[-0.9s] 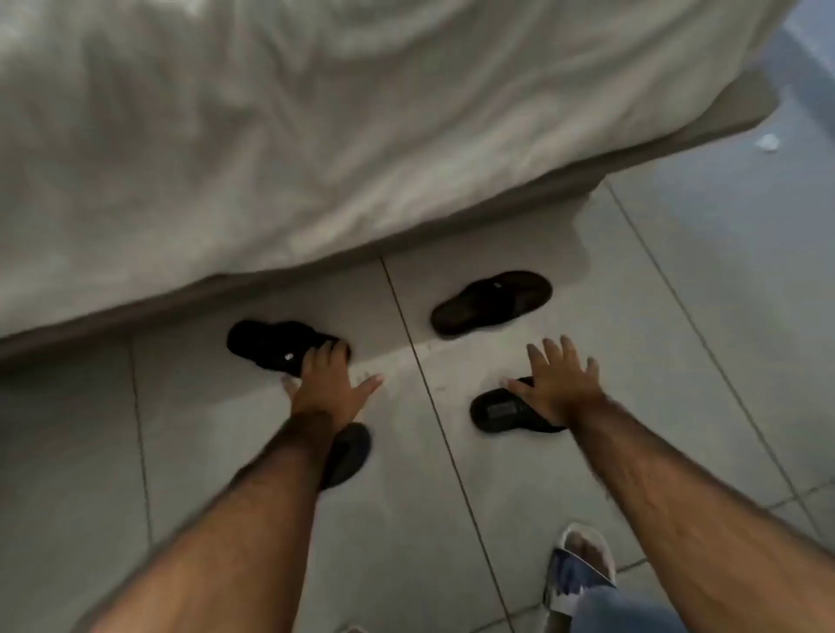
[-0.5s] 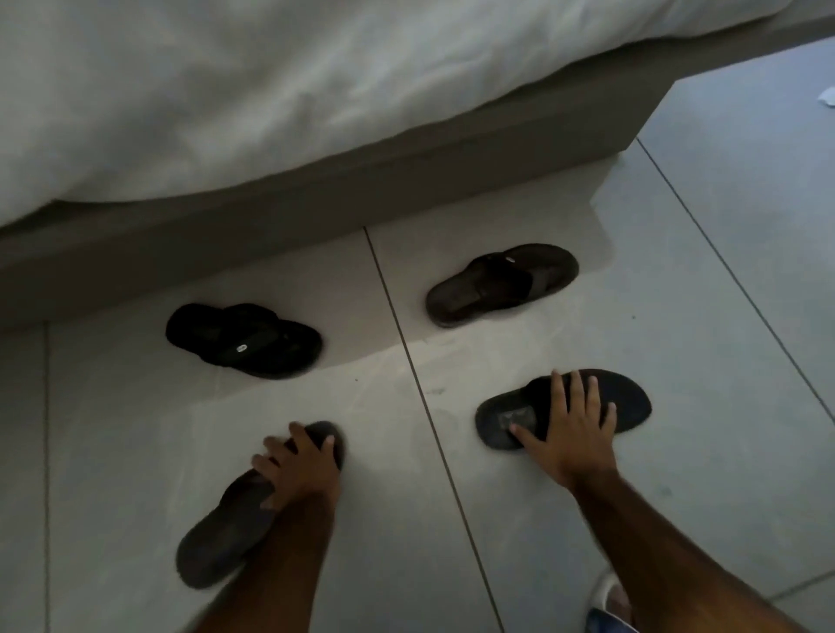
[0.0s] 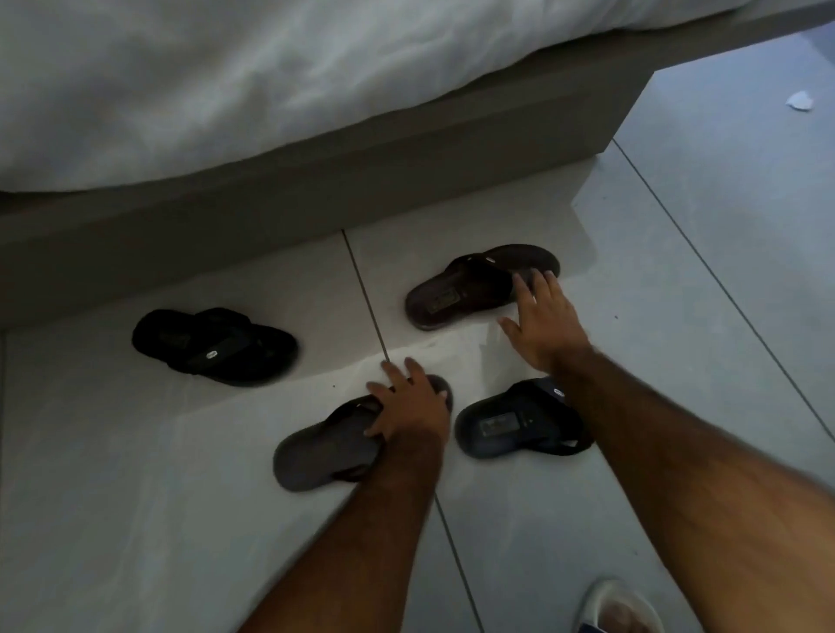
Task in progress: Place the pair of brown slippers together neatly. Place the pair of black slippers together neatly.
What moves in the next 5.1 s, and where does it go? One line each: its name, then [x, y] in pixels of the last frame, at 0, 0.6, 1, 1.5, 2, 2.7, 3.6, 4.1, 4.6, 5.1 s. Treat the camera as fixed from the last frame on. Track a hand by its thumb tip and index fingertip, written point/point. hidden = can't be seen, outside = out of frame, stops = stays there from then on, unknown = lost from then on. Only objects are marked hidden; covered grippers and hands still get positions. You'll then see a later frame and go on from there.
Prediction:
brown slipper: [361, 435] [394, 368] [420, 323] [450, 277] [461, 266] [472, 290] stops
brown slipper: [481, 286] [478, 286] [472, 272] [499, 254] [506, 251] [520, 274] [526, 281] stops
black slipper: [215, 347] [215, 347] [215, 347] [215, 347] [215, 347] [215, 347] [217, 342] [217, 363] [250, 345] [243, 331]
black slipper: [538, 419] [538, 419] [538, 419] [538, 419] [538, 419] [538, 419] [456, 466] [363, 384] [312, 332] [304, 315]
left hand: [442, 389]/[407, 357] [444, 372]/[401, 341] [455, 335]/[439, 312] [471, 287]/[464, 261] [484, 278]/[472, 247] [496, 305]/[486, 269] [301, 349]/[224, 333] [282, 399]/[224, 362] [273, 367]/[260, 350] [264, 352]/[252, 332]
right hand: [500, 317]/[519, 273] [508, 308]/[512, 278] [482, 304]/[497, 283] [508, 297]/[512, 252] [527, 292]/[519, 250] [545, 323]/[527, 275] [480, 457]/[486, 429] [365, 375]/[384, 338] [307, 370]/[335, 298] [296, 353]/[329, 286]

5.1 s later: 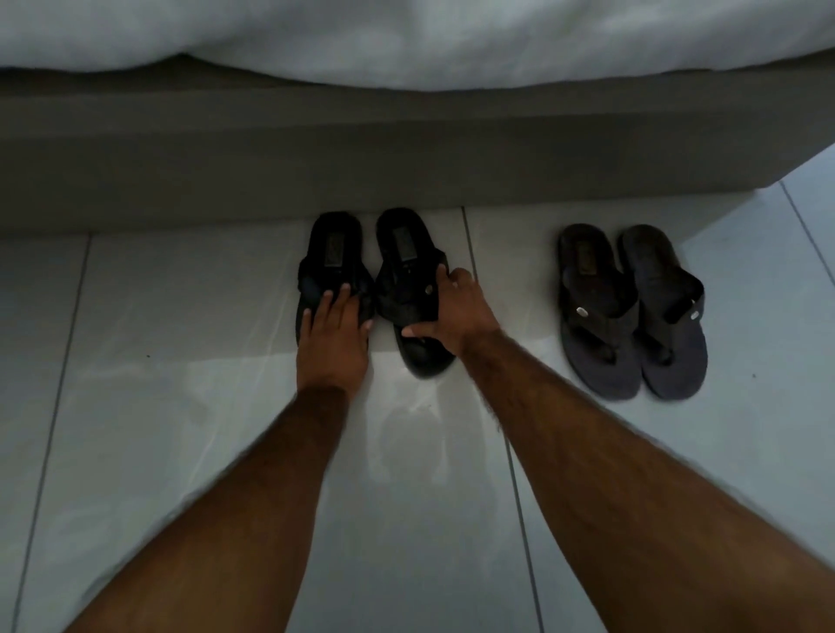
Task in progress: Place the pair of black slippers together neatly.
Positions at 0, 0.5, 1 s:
black slipper: [334, 291] [331, 322] [331, 334]
black slipper: [414, 291] [408, 324] [410, 329]
left hand: [363, 321]/[351, 295] [361, 355]/[349, 328] [370, 352]/[351, 325]
right hand: [402, 331]/[446, 265] [398, 367]/[446, 304] [395, 371]/[456, 307]

